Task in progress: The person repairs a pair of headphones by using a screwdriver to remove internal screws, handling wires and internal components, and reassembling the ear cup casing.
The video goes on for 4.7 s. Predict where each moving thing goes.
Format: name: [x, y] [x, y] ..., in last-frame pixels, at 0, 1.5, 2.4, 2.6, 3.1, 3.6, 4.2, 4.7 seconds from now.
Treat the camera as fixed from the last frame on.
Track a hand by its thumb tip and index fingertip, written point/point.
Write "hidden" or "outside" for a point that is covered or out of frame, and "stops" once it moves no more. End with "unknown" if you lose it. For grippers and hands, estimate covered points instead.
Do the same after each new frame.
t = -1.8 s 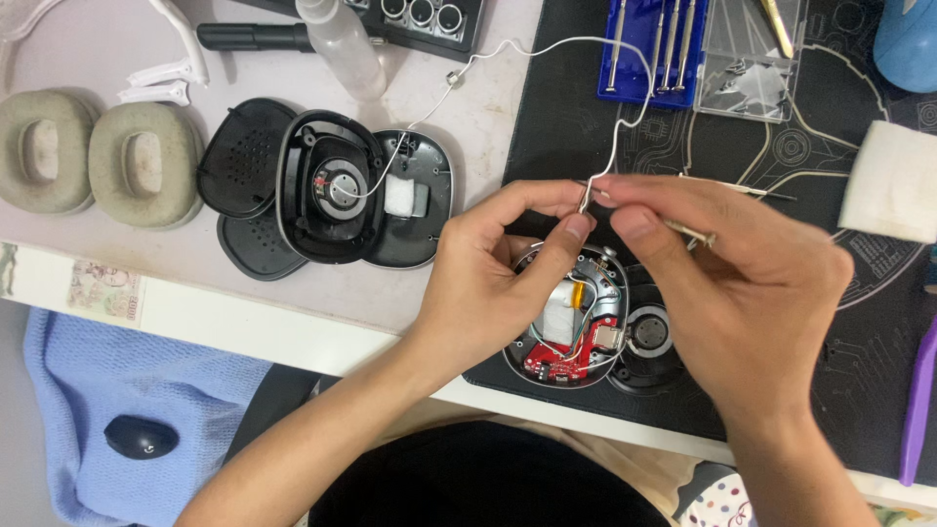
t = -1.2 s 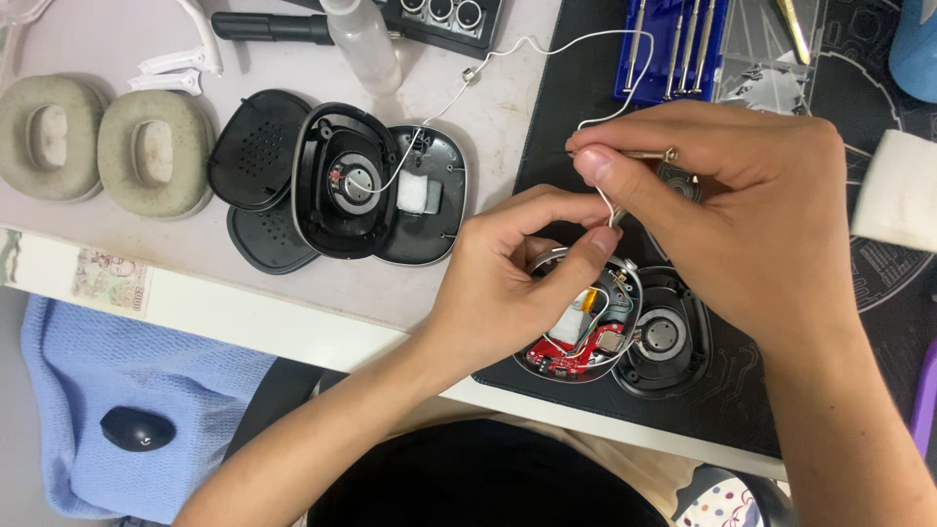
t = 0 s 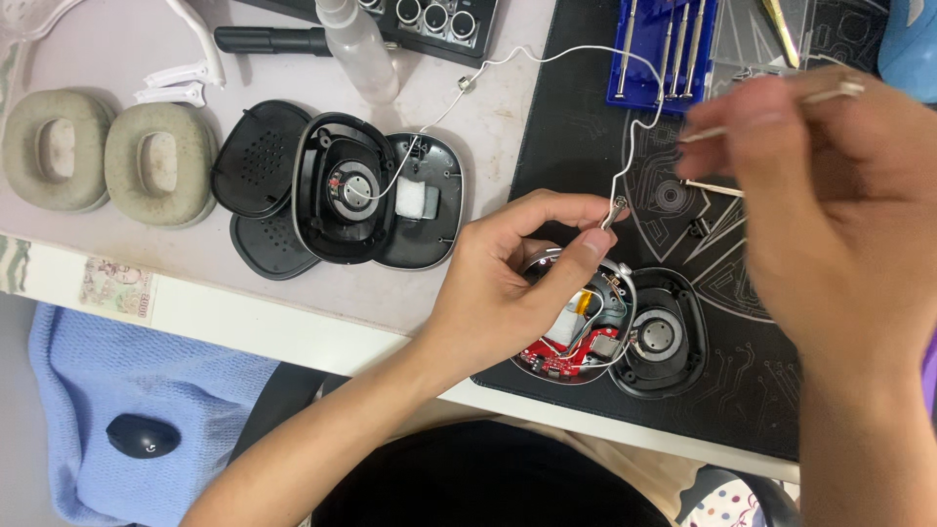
small silver precision screwdriver: [770, 113] [654, 277] [609, 281] [615, 279] stops
left hand: [603, 239]/[614, 218] [593, 235]/[599, 216] [582, 229]/[594, 210] [582, 230]/[590, 206] [583, 230]/[590, 210] stops
right hand: [754, 80]/[702, 119] [633, 256]/[633, 259] [598, 258]/[592, 248] [600, 257]/[594, 251] [599, 260]/[598, 252] [607, 264]/[600, 250] [607, 261]/[602, 251] [598, 263]/[599, 252]

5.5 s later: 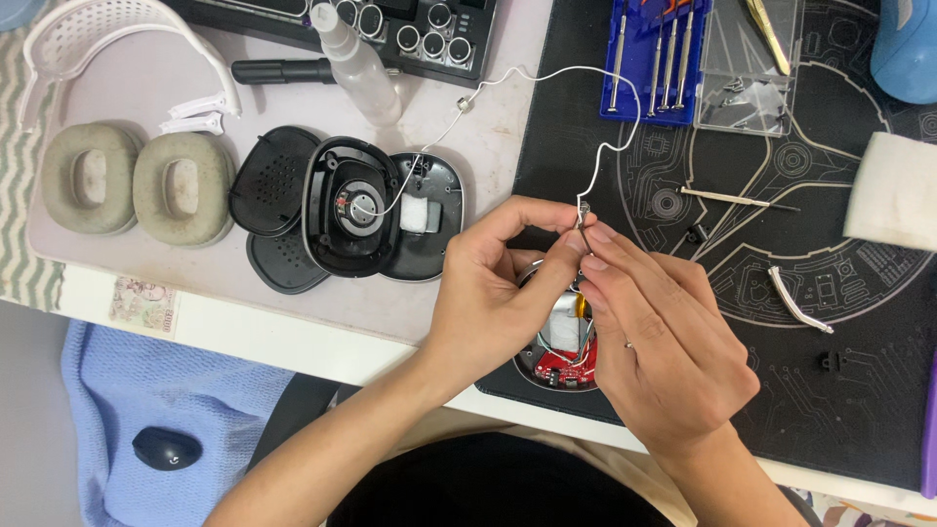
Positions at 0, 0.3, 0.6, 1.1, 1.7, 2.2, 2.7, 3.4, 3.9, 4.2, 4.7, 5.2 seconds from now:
small silver precision screwdriver: [605, 290] [607, 290] [606, 288] [610, 289] [612, 290] [611, 289] [621, 289] [622, 284] stops
white headphone wire: [599, 69] [599, 68] [602, 72] [603, 71] [609, 77] [635, 99] [649, 137] [650, 134] [649, 133] [642, 119] stops
right hand: [589, 270]/[590, 265] [592, 271]/[591, 266] [590, 271]/[590, 264] [591, 270]/[592, 262] [596, 275]/[594, 263] [594, 276]/[591, 264] [609, 268]/[597, 254] [612, 264]/[601, 253] [616, 258]/[605, 255] stops

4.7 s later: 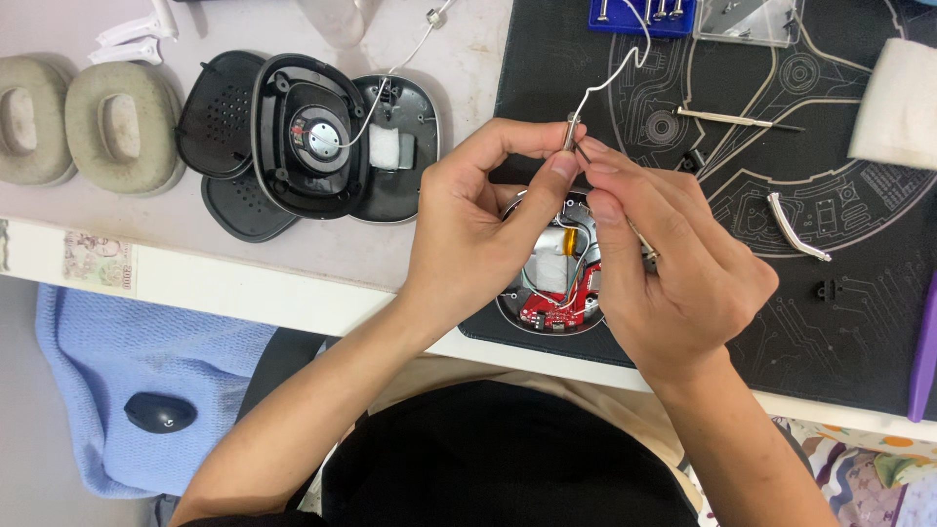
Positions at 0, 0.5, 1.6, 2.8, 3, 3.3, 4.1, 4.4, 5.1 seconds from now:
small silver precision screwdriver: [615, 203] [614, 204] [616, 204] [625, 201] [622, 201] [616, 202] [630, 199] [622, 201] [706, 198]
white headphone wire: [632, 9] [634, 14] [619, 12] [624, 7] outside outside outside outside outside
right hand: [606, 177]/[594, 170] [608, 171]/[593, 172] [610, 173]/[598, 166] [620, 177]/[609, 176] [616, 176]/[604, 175] [613, 175]/[600, 177] [625, 174]/[607, 176] [616, 176]/[601, 174] [687, 163]/[672, 161]

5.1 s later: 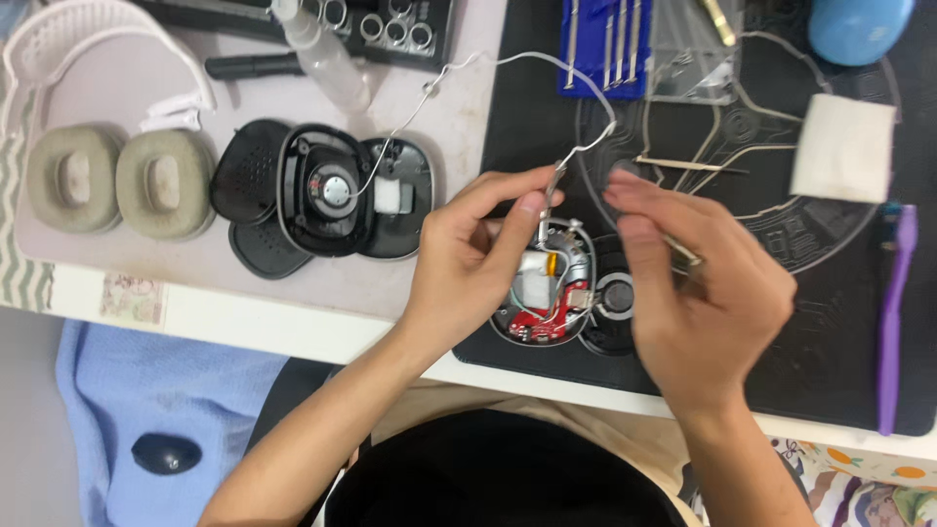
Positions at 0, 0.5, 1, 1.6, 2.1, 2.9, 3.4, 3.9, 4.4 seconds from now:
open ear cup with red circuit board: [542, 283] [548, 280] [516, 279] [491, 277] [525, 267] [538, 263] [542, 251] stops
small silver precision screwdriver: [654, 231] [759, 231] [683, 223] [683, 223] [683, 223] [683, 223] [683, 223] hidden hidden
white headphone wire: [561, 63] [573, 63] [539, 76] [526, 89] [552, 87] [559, 88] [561, 86] [557, 85] [545, 86]
small black plastic bracket: [654, 198] [654, 198] [654, 198] [654, 198] [654, 198] [654, 198] [652, 188] [594, 217] [567, 226]
left hand: [537, 204]/[558, 177] [562, 239]/[566, 174] [528, 243]/[535, 199] [506, 235]/[516, 184] [538, 232]/[541, 182] [539, 237]/[545, 162] [541, 233]/[546, 176] [541, 240]/[549, 166] [538, 238]/[545, 168]
right hand: [633, 204]/[619, 202] [742, 219]/[740, 209] [664, 219]/[661, 200] [559, 247]/[543, 211] [604, 364]/[611, 238] [706, 54]/[689, 43] [673, 200]/[650, 184] [595, 235]/[598, 194] [583, 240]/[570, 219]

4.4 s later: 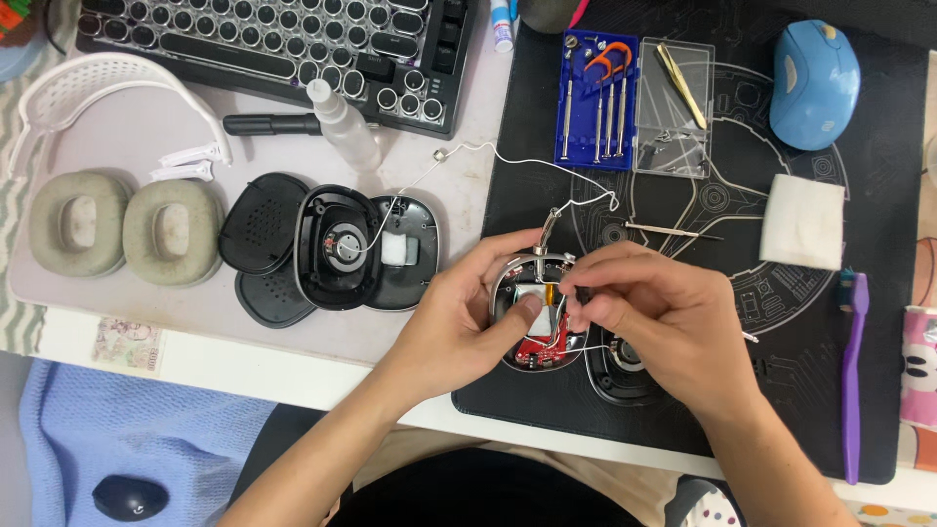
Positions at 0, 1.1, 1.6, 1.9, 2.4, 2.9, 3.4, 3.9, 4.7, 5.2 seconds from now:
small black plastic bracket: [567, 288] [600, 276] [554, 271] [549, 272] [539, 273] stops
left hand: [540, 299]/[547, 235] [541, 298]/[549, 235] [540, 299]/[548, 233] [541, 298]/[548, 233] [533, 282]/[542, 241] stops
right hand: [583, 305]/[571, 286] [611, 274]/[646, 313] [565, 276]/[562, 271] [556, 276]/[558, 268] [554, 276]/[557, 271] [555, 269]/[569, 266] [552, 268]/[565, 254] [552, 267]/[561, 253] [562, 260]/[566, 251] [562, 260]/[564, 253]

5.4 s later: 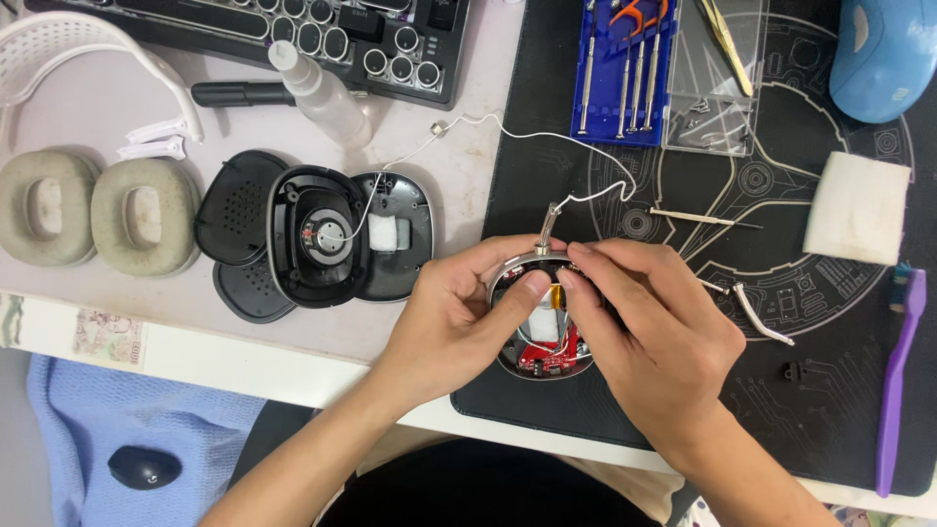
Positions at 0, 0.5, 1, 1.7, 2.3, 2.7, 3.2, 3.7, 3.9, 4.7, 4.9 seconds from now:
open ear cup with red circuit board: [543, 315] [546, 312] [547, 315] [552, 315] [552, 316] [550, 315] [551, 314] [561, 308] stops
white headphone wire: [565, 139] [568, 137] [573, 137] [579, 138] [582, 139] [578, 139] [577, 139] [587, 139] stops
small black plastic bracket: [548, 268] [549, 265] [547, 266] [554, 266] [557, 268] [553, 265] [555, 263] [565, 254] [573, 252] hidden hidden
left hand: [544, 279]/[565, 245] [543, 274]/[566, 244] [546, 279]/[546, 220] [553, 287]/[552, 213] [556, 288]/[557, 216] [554, 293]/[554, 230] [544, 302]/[561, 222] [560, 318]/[556, 205] [570, 328]/[574, 219] [600, 348]/[585, 228] [601, 349]/[582, 230]
right hand: [574, 256]/[575, 252] [581, 265]/[588, 238] [645, 262]/[636, 246] [804, 126]/[755, 108] [787, 143]/[724, 128] [797, 147]/[748, 140] [768, 143]/[745, 151] [777, 160]/[733, 143] [792, 156]/[727, 127] [794, 165]/[722, 152] [799, 153]/[716, 127]

